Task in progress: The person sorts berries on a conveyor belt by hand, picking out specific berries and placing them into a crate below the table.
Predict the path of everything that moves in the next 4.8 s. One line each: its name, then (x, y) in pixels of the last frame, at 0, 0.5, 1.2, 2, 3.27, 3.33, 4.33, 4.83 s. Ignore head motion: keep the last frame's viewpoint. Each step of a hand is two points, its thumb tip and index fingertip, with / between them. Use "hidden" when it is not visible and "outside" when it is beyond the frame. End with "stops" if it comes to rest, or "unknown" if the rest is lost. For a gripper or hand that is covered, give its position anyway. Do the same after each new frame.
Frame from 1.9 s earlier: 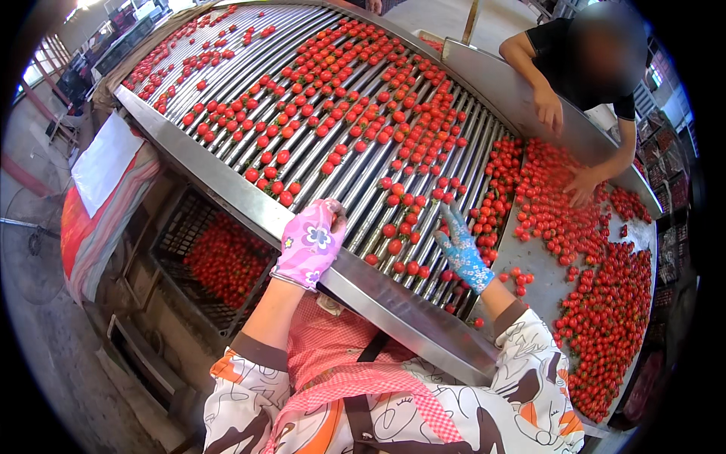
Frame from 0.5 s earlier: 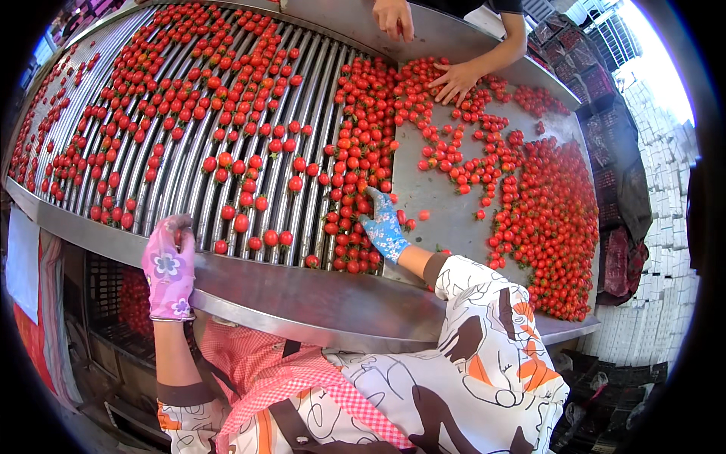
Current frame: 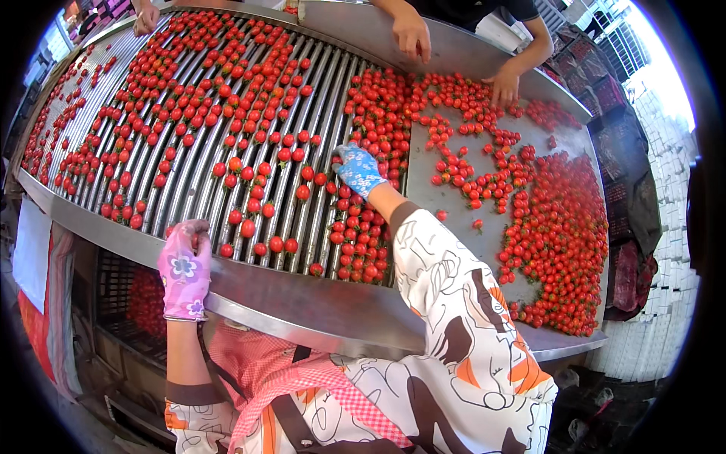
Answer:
handful of red cherry tomatoes: hidden (223, 237) (195, 237) (215, 234) (245, 245) (243, 245) (266, 247) (314, 245)
left hand: (201, 235)/(202, 227) (241, 235)/(229, 214) (169, 224)/(190, 210) (191, 222)/(212, 209) (217, 232)/(239, 219) (217, 234)/(239, 220) (241, 233)/(263, 222) (288, 228)/(312, 221)
right hand: (338, 162)/(337, 152) (230, 256)/(214, 225) (379, 174)/(379, 166) (371, 166)/(362, 150) (363, 266)/(355, 260) (366, 267)/(360, 262) (407, 211)/(400, 195) (393, 187)/(384, 174)

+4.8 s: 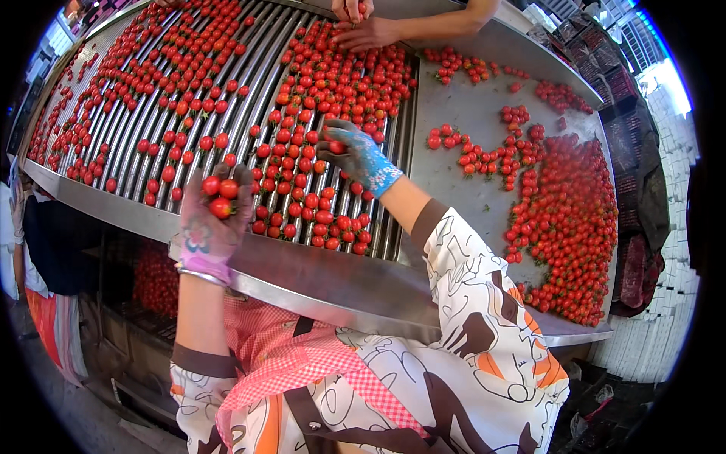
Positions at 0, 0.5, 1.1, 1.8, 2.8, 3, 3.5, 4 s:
handful of red cherry tomatoes: (220, 195) (247, 191) (276, 203) (271, 197) (173, 302) (167, 312) hidden hidden
left hand: (190, 176)/(218, 169) (215, 171)/(240, 159) (253, 173)/(273, 172) (239, 174)/(271, 169) (151, 306)/(155, 281) (149, 317)/(156, 304) (161, 254)/(147, 238) (263, 224)/(244, 199)
right hand: (325, 133)/(323, 123) (271, 153)/(261, 138) (298, 185)/(299, 156) (319, 101)/(327, 81) (319, 162)/(331, 129) (324, 213)/(321, 176) (289, 162)/(297, 124) (247, 199)/(244, 159)

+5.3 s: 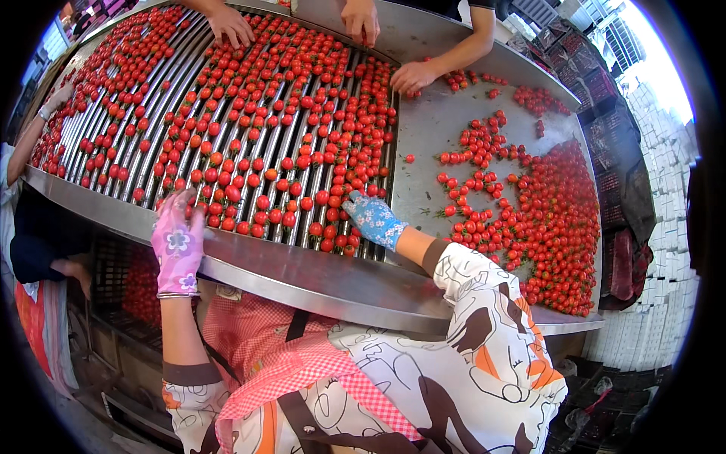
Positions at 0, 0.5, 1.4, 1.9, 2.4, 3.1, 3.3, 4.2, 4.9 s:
red cherry tomato: hidden (270, 224) (224, 215) (239, 219) (245, 225) (258, 222) (264, 222) (284, 222) (299, 223)
left hand: (197, 211)/(191, 194) (273, 229)/(271, 198) (235, 208)/(225, 199) (248, 215)/(241, 204) (256, 219)/(248, 208) (267, 216)/(262, 208) (273, 216)/(267, 208) (293, 218)/(287, 209) (307, 219)/(301, 210)
right hand: (353, 218)/(347, 205) (279, 224)/(274, 210) (316, 156)/(321, 129) (384, 128)/(385, 112) (360, 110)/(368, 94) (349, 184)/(354, 154) (373, 221)/(375, 190) (378, 172)/(378, 163) (356, 211)/(348, 204)

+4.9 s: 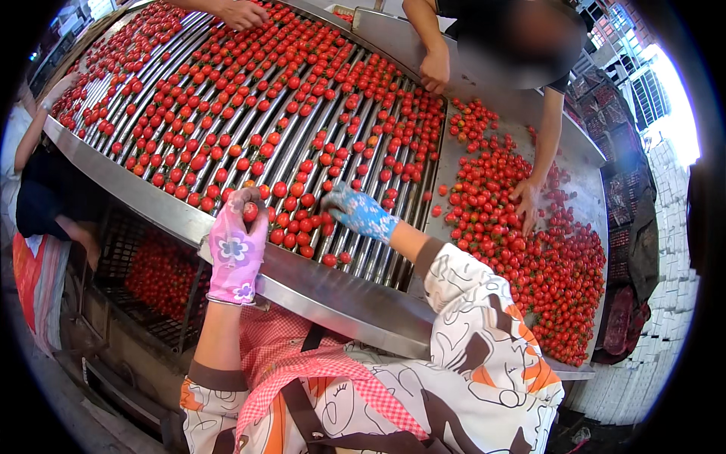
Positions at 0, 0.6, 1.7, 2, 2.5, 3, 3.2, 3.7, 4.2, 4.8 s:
red cherry tomato: (250, 211) (274, 212) hidden hidden hidden hidden hidden hidden hidden hidden
left hand: (259, 208)/(253, 196) (273, 195)/(276, 190) (106, 287)/(115, 282) (234, 242)/(226, 217) (303, 238)/(300, 221) (307, 242)/(303, 226) (310, 242)/(307, 226) (316, 247)/(310, 230) (324, 247)/(321, 232) (330, 245)/(327, 232)
right hand: (334, 216)/(327, 207) (334, 178)/(326, 172) (297, 248)/(286, 224) (341, 269)/(328, 250) (416, 230)/(422, 209) (388, 262)/(381, 242) (379, 194)/(394, 172) (408, 241)/(408, 233) (422, 218)/(425, 206) (389, 182)/(391, 172)

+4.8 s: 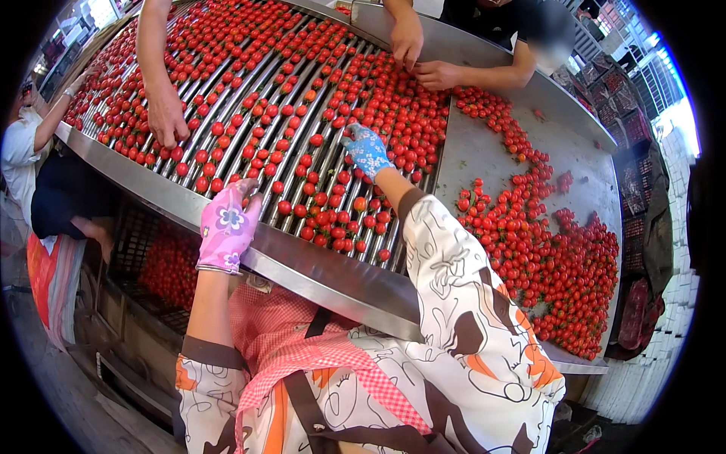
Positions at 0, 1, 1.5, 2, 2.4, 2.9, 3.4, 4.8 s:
handful of cherry tomatoes with green stems: hidden (291, 189) (270, 202) (281, 205) (292, 208) (307, 209) (308, 204) (317, 213)
left hand: (253, 197)/(251, 185) (267, 171)/(285, 177) (252, 178)/(269, 167) (268, 182)/(283, 173) (281, 191)/(295, 179) (297, 191)/(310, 182) (285, 184)/(311, 180) (296, 199)/(314, 188)
right hand: (342, 141)/(347, 131) (298, 191)/(300, 166) (357, 247)/(343, 220) (388, 168)/(391, 158) (392, 124)/(389, 112) (399, 158)/(400, 145) (335, 170)/(325, 160) (386, 185)/(388, 161)

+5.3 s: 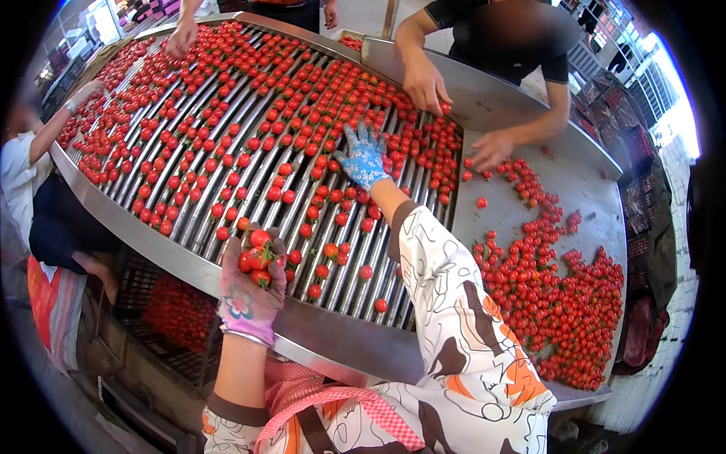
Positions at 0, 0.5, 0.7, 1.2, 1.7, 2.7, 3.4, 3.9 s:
handful of cherry tomatoes with green stems: (258, 257) (267, 262) (268, 263) (172, 337) hidden hidden hidden hidden
red cherry tomato: hidden hidden hidden hidden hidden (381, 247) (369, 301) (335, 295)
left hand: (229, 240)/(253, 227) (238, 245)/(262, 232) (236, 249)/(260, 232) (152, 334)/(165, 319) (174, 300)/(162, 285) (329, 294)/(323, 277) (379, 312)/(377, 288) (342, 298)/(336, 280)
right hand: (338, 155)/(349, 126) (395, 193)/(396, 187) (422, 240)/(421, 222) (371, 231)/(382, 201) (352, 284)/(353, 250) (393, 245)/(376, 240) (379, 290)/(362, 290) (434, 312)/(447, 273)

